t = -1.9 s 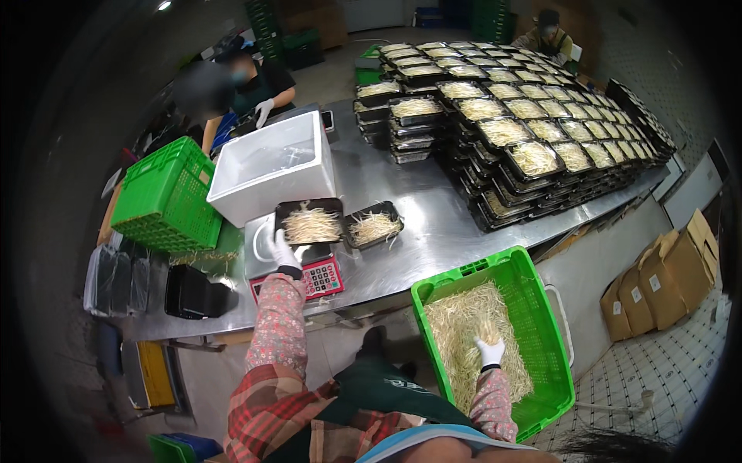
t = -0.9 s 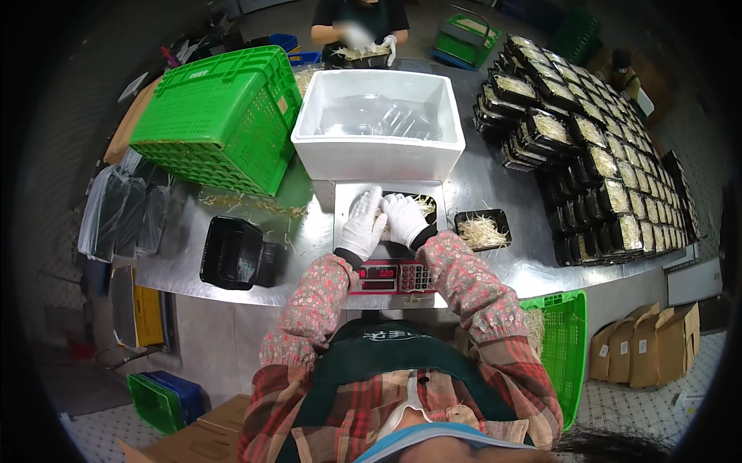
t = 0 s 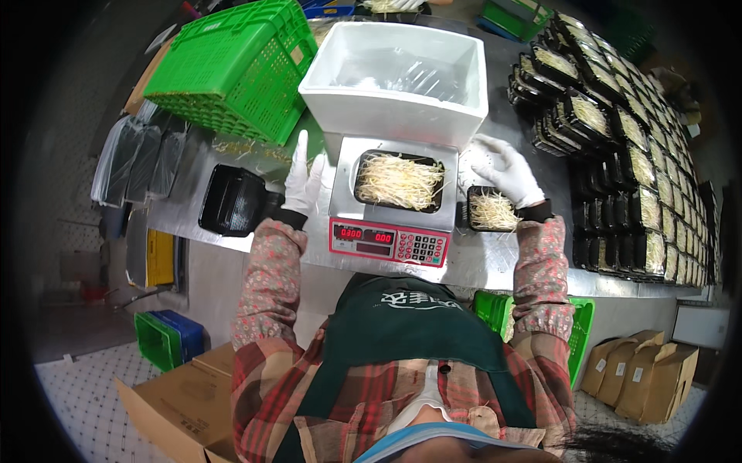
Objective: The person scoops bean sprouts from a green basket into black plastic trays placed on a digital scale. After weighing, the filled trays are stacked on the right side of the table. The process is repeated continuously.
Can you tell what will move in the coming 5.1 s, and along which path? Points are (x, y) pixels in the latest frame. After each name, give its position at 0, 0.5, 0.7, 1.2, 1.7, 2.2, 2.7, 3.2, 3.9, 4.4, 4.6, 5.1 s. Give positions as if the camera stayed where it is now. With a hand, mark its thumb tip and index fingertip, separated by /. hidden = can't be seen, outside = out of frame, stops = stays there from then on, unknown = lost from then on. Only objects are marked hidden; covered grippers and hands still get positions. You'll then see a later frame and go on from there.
black plastic tray: (399, 182) (403, 181) (403, 180) (398, 181) (400, 179) (400, 177) (356, 190) (369, 185) (398, 172) stops
clear plastic lid: hidden hidden hidden hidden hidden hidden hidden hidden (435, 91) (389, 134) (408, 176) (400, 167)
handful of bean sprouts: (399, 182) (413, 184) (416, 182) (398, 181) (398, 184) (382, 189) (367, 193) (380, 186) (398, 172) stops
left hand: (322, 157)/(303, 131) (414, 194)/(410, 159) (412, 195)/(409, 159) (336, 171)/(320, 153) (386, 183)/(387, 159) (408, 176)/(407, 164) (360, 188)/(364, 171) (378, 185)/(382, 165) (306, 150)/(309, 141) (348, 141)/(333, 107) (374, 170)/(370, 134) (355, 181)/(363, 167)
right hand: (473, 170)/(479, 137) (437, 179)/(439, 178) (459, 178)/(464, 175) (478, 190)/(490, 168) (395, 205)/(395, 162) (403, 184)/(414, 158) (389, 174)/(379, 153) (461, 128)/(468, 135) (449, 79)/(452, 76) (432, 135)/(427, 109) (444, 137)/(436, 126) (435, 138)/(429, 132)

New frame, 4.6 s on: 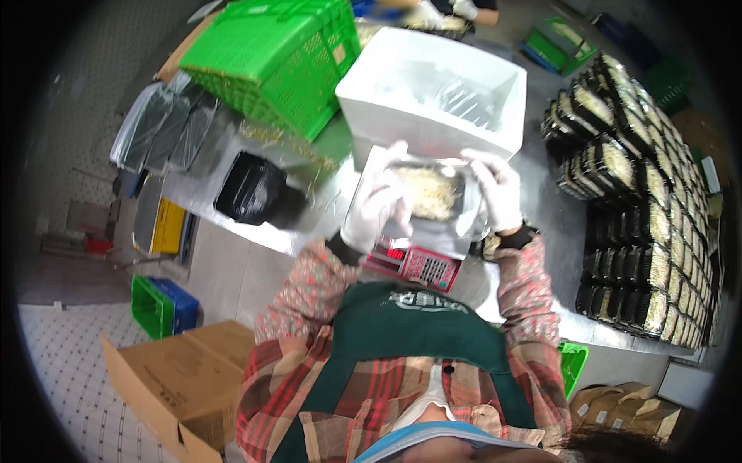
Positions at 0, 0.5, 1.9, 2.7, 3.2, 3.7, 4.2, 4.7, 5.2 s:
black plastic tray: (424, 192) (424, 192) (418, 192) (419, 194) (423, 193) (419, 194) (439, 215) (624, 154) (628, 156)
clear plastic lid: (431, 199) (426, 187) (419, 188) (421, 191) (425, 192) (420, 191) (443, 215) (629, 153) (633, 155)
handful of bean sprouts: (425, 192) (425, 192) (419, 192) (429, 199) (425, 195) (418, 194) (438, 215) (624, 153) (627, 153)
left hand: (399, 189)/(400, 151) (377, 193)/(387, 181) (396, 156)/(395, 142) (429, 207)/(434, 173) (410, 179)/(403, 147) (416, 216)/(434, 220) (418, 233)/(417, 239) (434, 233)/(442, 230) (425, 234)/(433, 228)
right hand: (473, 165)/(467, 153) (464, 163)/(459, 156) (457, 170)/(457, 167) (447, 184)/(447, 177) (456, 211)/(452, 198) (380, 178)/(393, 161) (446, 193)/(443, 187) (627, 163)/(631, 176) (620, 216)/(620, 220)

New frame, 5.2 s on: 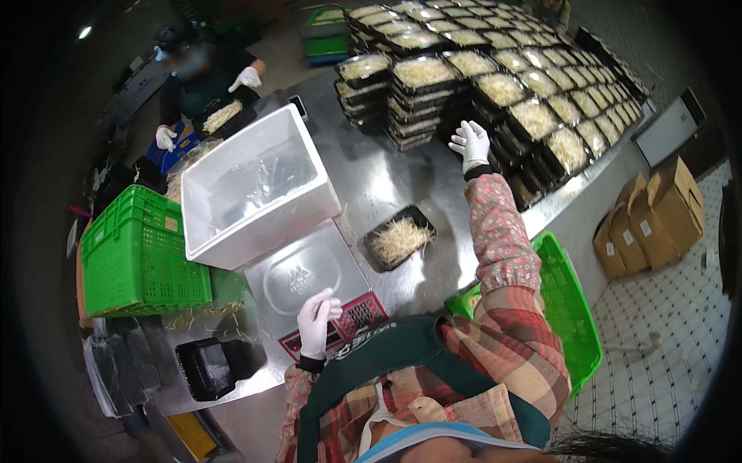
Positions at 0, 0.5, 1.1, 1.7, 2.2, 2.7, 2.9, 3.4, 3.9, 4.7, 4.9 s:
handful of bean sprouts: hidden hidden hidden hidden hidden (514, 312) (510, 320) (506, 327) (507, 321) (513, 316) (512, 317)
left hand: (327, 302)/(329, 292) (414, 271)/(418, 245) (450, 245)/(454, 218) (470, 311)/(490, 303) (466, 318)/(486, 301) (487, 322)/(506, 323) (480, 327)/(508, 316) (505, 322)/(505, 313) (486, 318)/(509, 308) (399, 277)/(389, 267) (367, 261)/(368, 262)
right hand: (465, 123)/(471, 124) (553, 377)/(556, 372) (506, 343)/(522, 333) (491, 334)/(505, 313) (484, 334)/(497, 316) (516, 325)/(524, 308) (507, 338)/(529, 322) (512, 340)/(514, 333) (513, 332)/(518, 320) (504, 326)/(529, 308) (507, 327)/(525, 314)

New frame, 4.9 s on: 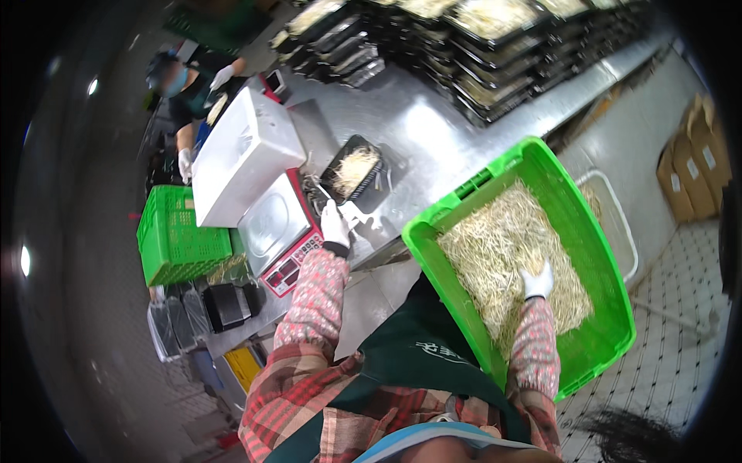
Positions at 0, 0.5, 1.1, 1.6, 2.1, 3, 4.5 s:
black plastic tray: (351, 169) (358, 169) (286, 214) (288, 217) (288, 210) stops
black plastic tray: hidden (228, 305) (228, 305) (228, 305) (228, 305) (227, 307) (334, 183)
handful of bean sprouts: (532, 258) (538, 219) (279, 225) (290, 217) (297, 203) (297, 206) (292, 213)
left hand: (329, 200)/(336, 201) (334, 197)/(324, 177) (267, 242)/(263, 232) (264, 229)/(248, 215) (269, 216)/(256, 204) (241, 317)/(237, 315) (261, 219)/(250, 207)
right hand: (522, 271)/(548, 255) (515, 242)/(543, 214) (276, 242)/(261, 219) (283, 237)/(266, 214) (295, 204)/(289, 191) (361, 151)/(365, 147) (277, 232)/(254, 203)

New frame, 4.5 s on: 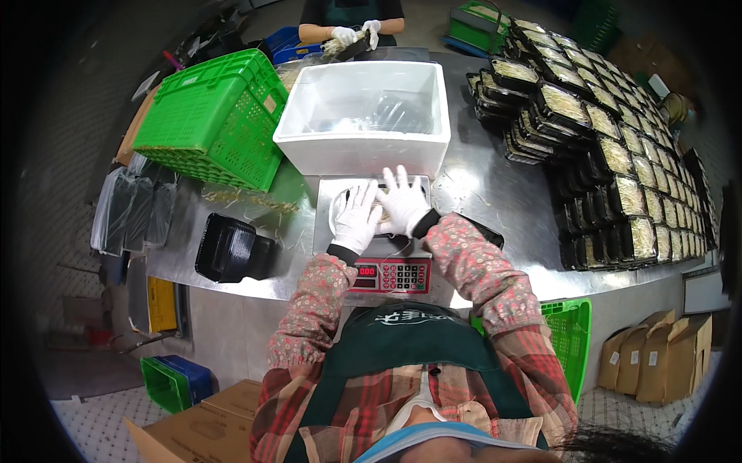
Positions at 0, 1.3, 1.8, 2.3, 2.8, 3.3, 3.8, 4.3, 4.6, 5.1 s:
handful of bean sprouts: (384, 212) (405, 207) (395, 213) (390, 212) (396, 209) (393, 211) (383, 212) stops
left hand: (375, 205)/(368, 181) (369, 212)/(364, 192) (378, 215)/(374, 193) (376, 229)/(357, 190) (399, 222)/(393, 188) (392, 227)/(384, 178) (317, 207)/(310, 186) (282, 227)/(275, 210) (261, 242)/(257, 231) (361, 222)/(358, 197)
right hand: (380, 230)/(377, 182) (370, 235)/(374, 199) (412, 217)/(406, 200) (466, 218)/(468, 213) (417, 213)/(418, 211) (474, 242)/(480, 233) (440, 220)/(443, 218) (408, 274)/(400, 250) (479, 238)/(483, 215) (366, 238)/(372, 196)

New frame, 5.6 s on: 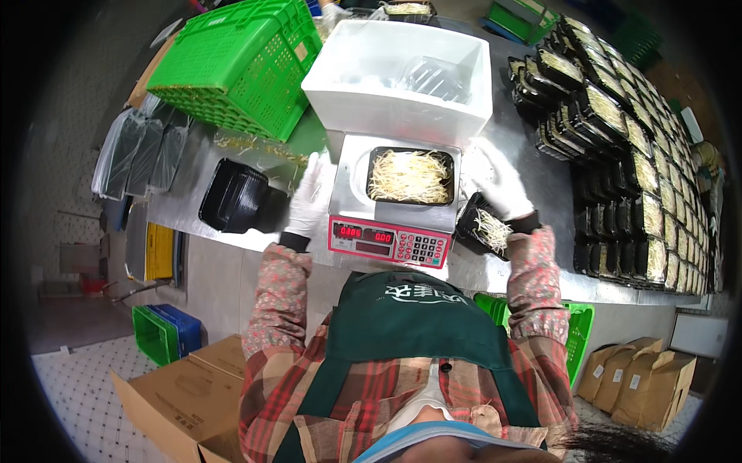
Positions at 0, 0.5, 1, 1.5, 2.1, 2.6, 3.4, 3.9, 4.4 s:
clear plastic lid: hidden hidden hidden hidden hidden hidden (448, 74) (405, 176) (413, 173)
handful of bean sprouts: (409, 176) (413, 175) (423, 179) (427, 176) (414, 173) (421, 176) (417, 174) stops
left hand: (332, 185)/(316, 157) (387, 177)/(386, 151) (420, 191)/(422, 156) (418, 197)/(413, 142) (417, 197)/(410, 154) (425, 199)/(415, 154) (413, 159)/(407, 127) (365, 184)/(365, 167) (381, 151)/(382, 147)
right hand: (467, 173)/(474, 145) (429, 186)/(430, 169) (433, 189)/(434, 178) (465, 161)/(464, 157) (405, 184)/(417, 153) (414, 159)/(423, 145) (486, 63)/(480, 54) (442, 186)/(438, 177) (443, 154)/(446, 156)

